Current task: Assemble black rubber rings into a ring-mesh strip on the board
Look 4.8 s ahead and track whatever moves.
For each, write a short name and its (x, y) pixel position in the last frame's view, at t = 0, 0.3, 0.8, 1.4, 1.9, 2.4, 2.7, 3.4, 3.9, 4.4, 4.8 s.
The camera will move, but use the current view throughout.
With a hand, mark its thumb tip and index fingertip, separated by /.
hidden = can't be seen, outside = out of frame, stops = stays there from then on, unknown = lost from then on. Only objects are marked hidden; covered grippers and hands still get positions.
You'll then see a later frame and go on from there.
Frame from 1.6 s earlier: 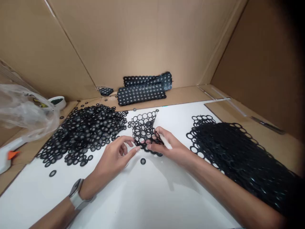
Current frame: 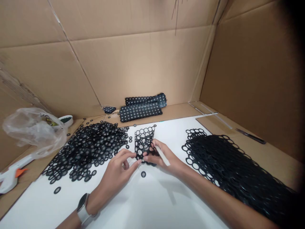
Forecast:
white craft knife: (162, 155) (162, 157) (162, 155) (167, 154) (167, 157) (168, 160) (168, 159) (161, 163) (163, 163) (165, 166) (165, 163)
left hand: (140, 160)/(139, 158) (140, 163)/(143, 167) (129, 158)/(132, 161) (129, 153)/(130, 147) (138, 159)/(135, 152) (140, 162)/(142, 161) (133, 153)/(134, 157) (125, 151)/(125, 152) (140, 166)/(139, 158) (140, 167)/(143, 161) (133, 161)/(139, 160)
right hand: (143, 161)/(155, 149) (142, 162)/(153, 151) (144, 159)/(154, 151) (145, 153)/(154, 148) (143, 162)/(152, 151) (141, 162)/(153, 153) (141, 160)/(152, 151) (141, 170)/(150, 157) (142, 172)/(150, 155) (141, 172)/(152, 156) (140, 167)/(152, 154)

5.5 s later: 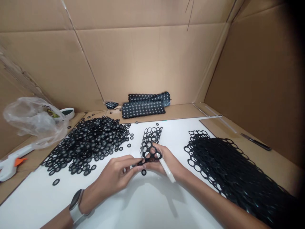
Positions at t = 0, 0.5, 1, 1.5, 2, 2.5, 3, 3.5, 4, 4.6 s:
black rubber mesh strip with open holes: (151, 145) (151, 144) (149, 143) (149, 142) (147, 142) (148, 142) (148, 142) (149, 142) (149, 141) (156, 135)
white craft knife: (165, 167) (167, 163) (165, 161) (169, 159) (169, 159) (170, 160) (169, 163) (167, 164) (164, 161) (175, 147)
left hand: (140, 167)/(145, 163) (138, 158)/(139, 168) (115, 137)/(114, 132) (137, 159)/(137, 158) (130, 155)/(138, 156) (135, 156)/(136, 159) (141, 162)/(143, 157) (143, 160)/(144, 164) (137, 152)/(137, 158) (110, 136)/(108, 132)
right hand: (141, 170)/(154, 156) (143, 166)/(155, 154) (143, 165)/(156, 152) (145, 164)/(157, 152) (144, 159)/(157, 151) (144, 159)/(157, 152) (143, 163)/(158, 154) (148, 165)/(156, 154) (149, 160)/(155, 151) (161, 142)/(167, 142)

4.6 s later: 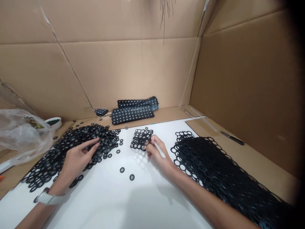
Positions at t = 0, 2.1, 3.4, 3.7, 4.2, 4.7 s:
white craft knife: (159, 149) outside (118, 137) (128, 129) (127, 129) (131, 127)
left hand: (98, 144)/(97, 140) (109, 151)/(114, 149) (110, 147)/(109, 139) (109, 148)/(109, 139) (121, 154)/(124, 147) (119, 153)/(123, 147)
right hand: (147, 145)/(153, 145) (234, 188)/(259, 206) (116, 135)/(118, 133) (123, 124)/(126, 125) (126, 124)/(125, 124) (127, 119)/(129, 123)

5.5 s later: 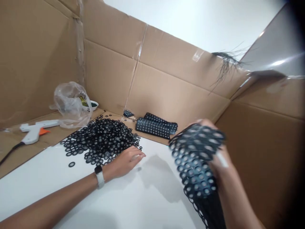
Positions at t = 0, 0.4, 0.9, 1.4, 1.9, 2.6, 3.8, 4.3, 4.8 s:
white craft knife: (221, 158) (164, 167) (166, 180) (165, 177) (164, 178) (166, 177) (179, 171) (177, 175) (172, 188)
black rubber sheet filled with rings: (196, 159) (153, 184) (148, 185) (149, 182) (151, 182) (155, 172) (153, 180) (153, 176) (153, 174)
left hand: (143, 153)/(146, 158) (143, 157)/(143, 156) (135, 161)/(136, 162) (137, 162)/(137, 163) (139, 165)/(138, 161) (139, 158)/(136, 158) (151, 187)/(143, 196) (151, 180)/(141, 193) (148, 176)/(140, 188)
right hand: (177, 142)/(183, 143) (151, 161)/(159, 163) (157, 168)/(162, 174) (159, 168)/(162, 172) (160, 168)/(161, 171) (160, 169)/(161, 170) (169, 158)/(172, 162) (166, 162)/(162, 171) (161, 184)/(159, 182)

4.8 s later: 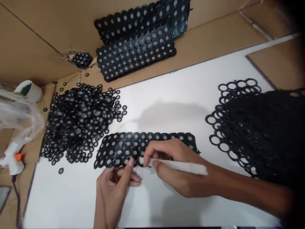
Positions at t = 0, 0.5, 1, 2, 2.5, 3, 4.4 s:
white craft knife: (176, 166) (174, 170) (166, 183) (189, 173) (188, 172) (170, 184) (169, 170)
left hand: (136, 158)/(134, 169) (135, 159)/(132, 175) (133, 164)/(131, 185) (127, 165)/(127, 182) (126, 165)/(126, 183) (123, 166)/(124, 185) (115, 175)/(115, 180)
right hand: (156, 166)/(149, 169) (155, 168)/(151, 173) (155, 177)/(145, 179) (164, 168)/(166, 177) (163, 167)/(166, 177) (158, 181)/(144, 182) (147, 164)/(152, 171)

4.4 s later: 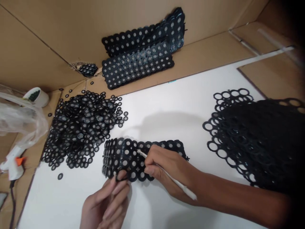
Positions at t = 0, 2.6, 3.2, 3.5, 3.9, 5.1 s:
white craft knife: (168, 175) (171, 180) (172, 175) (168, 176) (164, 178) (167, 185)
left hand: (116, 180)/(114, 185) (110, 166)/(108, 159) (134, 179)/(130, 171) (133, 177)/(131, 175) (133, 177)/(131, 177) (128, 171)/(134, 170)
right hand: (147, 168)/(152, 176) (148, 168)/(152, 176) (156, 174)/(154, 172) (154, 176)/(152, 176) (152, 176)/(151, 178) (154, 183)/(145, 179)

